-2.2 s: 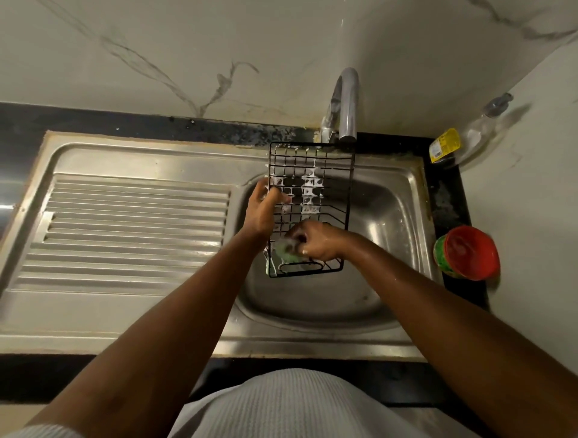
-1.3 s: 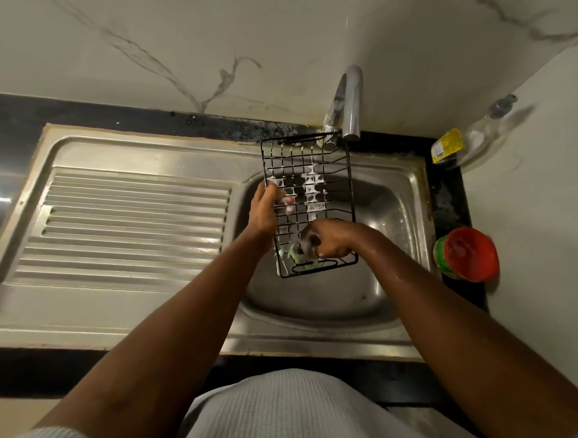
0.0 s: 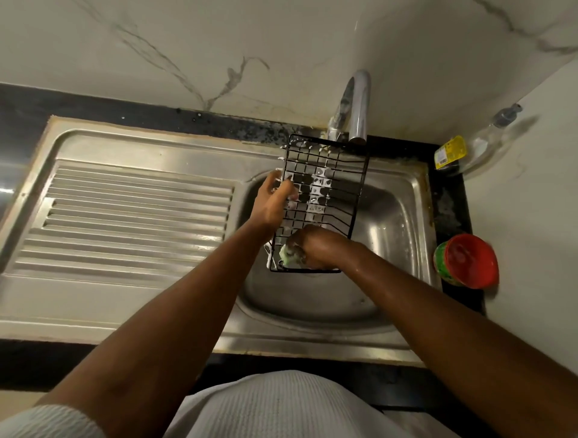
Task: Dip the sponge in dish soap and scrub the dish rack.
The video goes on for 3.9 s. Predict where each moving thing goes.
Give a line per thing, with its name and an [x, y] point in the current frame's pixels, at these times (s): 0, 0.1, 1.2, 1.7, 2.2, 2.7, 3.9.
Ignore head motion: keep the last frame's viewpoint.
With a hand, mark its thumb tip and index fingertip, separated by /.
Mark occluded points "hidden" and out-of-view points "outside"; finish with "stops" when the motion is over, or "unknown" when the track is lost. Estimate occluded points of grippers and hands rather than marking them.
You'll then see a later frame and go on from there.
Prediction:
black wire dish rack: [318, 204] [316, 205] [316, 209] [304, 215] [318, 229] [334, 235] [342, 227]
green soapy sponge: [291, 256] [299, 255] [323, 277] [296, 257] hidden hidden [281, 242]
left hand: [294, 182]/[287, 186] [290, 186]/[292, 193] [303, 187]/[292, 185] [305, 184]/[291, 181] [326, 185]/[314, 190] [313, 199]/[299, 197] [300, 180]/[304, 186]
right hand: [302, 256]/[292, 246] [307, 259]/[299, 248] [326, 273]/[328, 273] [312, 269]/[301, 255] [308, 274]/[296, 277] [282, 263]/[279, 252] [289, 246]/[281, 244]

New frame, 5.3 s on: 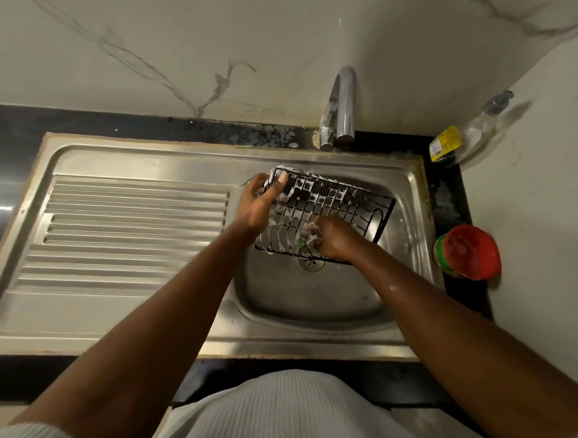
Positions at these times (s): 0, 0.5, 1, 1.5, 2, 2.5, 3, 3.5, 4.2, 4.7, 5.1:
black wire dish rack: [322, 218] [324, 217] [324, 218] [320, 221] [319, 224] [319, 212] [313, 211] [305, 213] [300, 207] [301, 205] [291, 189]
green soapy sponge: [307, 238] [319, 237] [337, 254] [343, 261] [313, 258] [315, 251] [306, 248] [297, 245] [292, 260] [300, 256] [300, 230]
left hand: [286, 172]/[281, 177] [286, 172]/[279, 176] [284, 173]/[281, 177] [283, 173]/[281, 182] [287, 177]/[284, 180] [287, 162]/[288, 176] [291, 192]/[282, 198] [263, 178]/[282, 187] [254, 171]/[271, 185] [251, 175]/[269, 187] [247, 154]/[255, 171]
right hand: [317, 245]/[308, 242] [324, 239]/[319, 233] [337, 250]/[328, 241] [339, 258]/[332, 252] [318, 255]/[312, 247] [322, 264]/[310, 245] [296, 253]/[286, 239] [291, 254]/[295, 237] [290, 265]/[288, 255] [306, 259]/[299, 247] [303, 228]/[298, 220]

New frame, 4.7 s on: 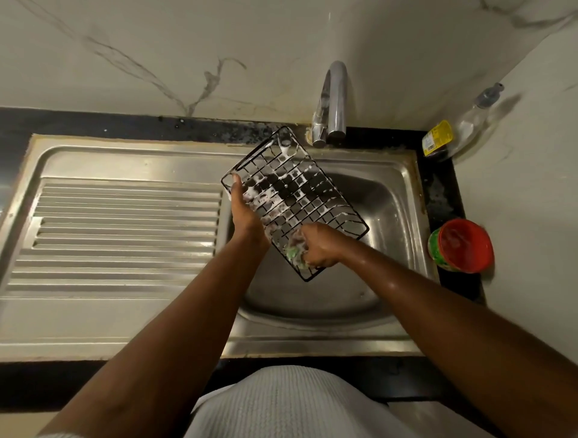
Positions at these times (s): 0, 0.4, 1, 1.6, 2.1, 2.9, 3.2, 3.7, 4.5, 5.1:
black wire dish rack: [294, 202] [285, 187] [287, 199] [285, 197] [292, 229] [302, 247] [305, 248] [301, 253] [295, 246] [299, 234]
green soapy sponge: [295, 254] [294, 227] [297, 246] [310, 239] [316, 179] [296, 193] [298, 189] [307, 193] [319, 194] [338, 174]
left hand: [243, 173]/[263, 185] [239, 152]/[248, 170] [242, 157]/[256, 174] [242, 152]/[234, 174] [276, 185]/[266, 186] [307, 201]/[296, 197] [309, 203]/[299, 195] [308, 209]/[298, 202] [290, 199]/[289, 201] [279, 192]/[279, 195]
right hand: [301, 257]/[294, 245] [297, 225]/[292, 217] [301, 248]/[292, 244] [316, 244]/[306, 234] [321, 183]/[330, 166] [302, 198]/[304, 179] [308, 196]/[312, 179] [324, 202]/[319, 181] [321, 200]/[323, 182] [332, 182]/[346, 167]

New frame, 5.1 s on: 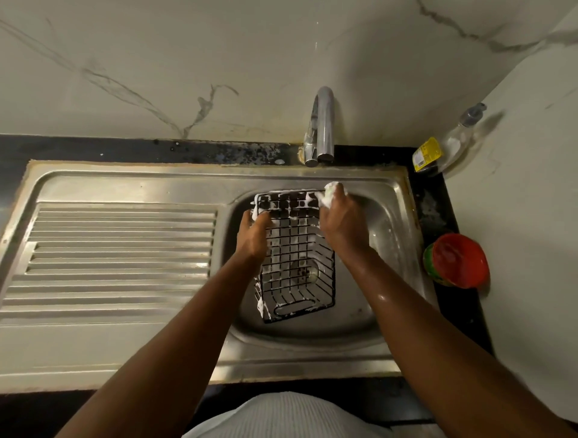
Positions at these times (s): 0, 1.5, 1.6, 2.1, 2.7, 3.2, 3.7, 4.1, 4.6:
black wire dish rack: [294, 253] [298, 226] [309, 225] [309, 273] [308, 276] [305, 268] [300, 255] [308, 270] [314, 251]
green soapy sponge: [331, 192] [354, 204] [363, 200] [334, 221] [332, 224] [330, 210] [327, 217] [332, 205] [361, 236]
left hand: [272, 212]/[272, 215] [244, 219]/[242, 233] [254, 219]/[219, 241] [310, 231]/[301, 224] [309, 228]/[300, 233] [298, 223]/[294, 227] [290, 212]/[280, 220] [302, 227]/[295, 240] [293, 209]/[298, 225]
right hand: [325, 201]/[338, 185] [365, 216]/[372, 196] [373, 213]/[379, 192] [349, 222]/[342, 207] [339, 215]/[337, 192] [340, 222]/[351, 199] [337, 222]/[339, 206] [342, 205]/[340, 184] [363, 227]/[353, 225]

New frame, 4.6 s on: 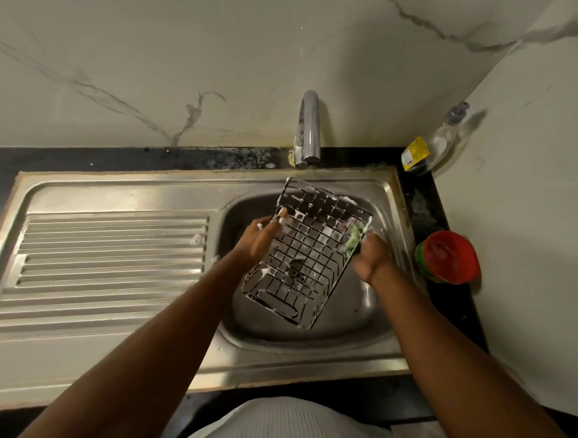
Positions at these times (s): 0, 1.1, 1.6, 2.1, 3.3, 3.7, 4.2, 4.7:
black wire dish rack: [307, 253] [298, 262] [290, 269] [293, 268] [299, 265] [295, 268] [293, 265] [286, 246]
green soapy sponge: [354, 237] [327, 223] [310, 226] [309, 219] [341, 238] [335, 241] [337, 233] [330, 216]
left hand: [285, 212]/[291, 228] [273, 236]/[290, 236] [264, 230]/[273, 238] [288, 216]/[291, 248] [271, 247]/[263, 267] [267, 263]/[263, 279] [327, 225]/[312, 236] [295, 199]/[294, 229]
right hand: [356, 227]/[346, 226] [312, 222]/[315, 221] [303, 221]/[301, 221] [309, 215]/[304, 216] [356, 238]/[361, 220] [343, 248]/[341, 244] [340, 240]/[335, 232] [329, 226]/[332, 215]

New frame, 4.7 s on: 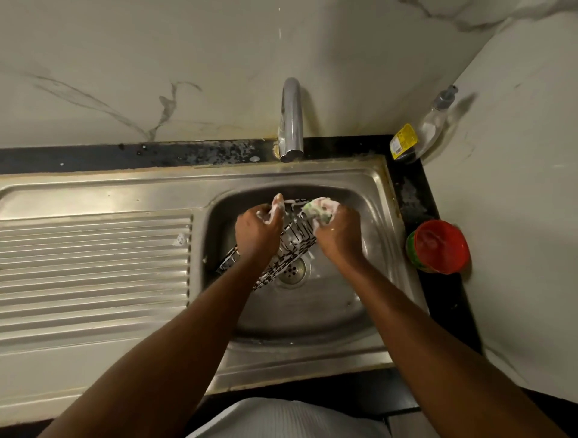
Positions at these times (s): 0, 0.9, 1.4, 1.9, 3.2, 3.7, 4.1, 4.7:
black wire dish rack: [273, 244] [270, 249] [283, 248] [299, 254] [283, 254] [284, 255] [289, 268] [280, 247]
green soapy sponge: [318, 210] [319, 208] [321, 204] [269, 232] [335, 218] [334, 234] [334, 230] [321, 227]
left hand: [279, 195]/[280, 226] [274, 202]/[277, 219] [286, 195]/[288, 220] [254, 225]/[266, 252] [231, 235]/[240, 264] [267, 242]/[261, 254] [303, 235]/[295, 257] [239, 225]/[251, 232]
right hand: [317, 221]/[319, 209] [320, 217]/[325, 203] [320, 204]/[322, 199] [274, 240]/[272, 227] [335, 225]/[331, 220] [332, 238]/[335, 231] [331, 229]/[333, 226] [322, 233]/[327, 220]

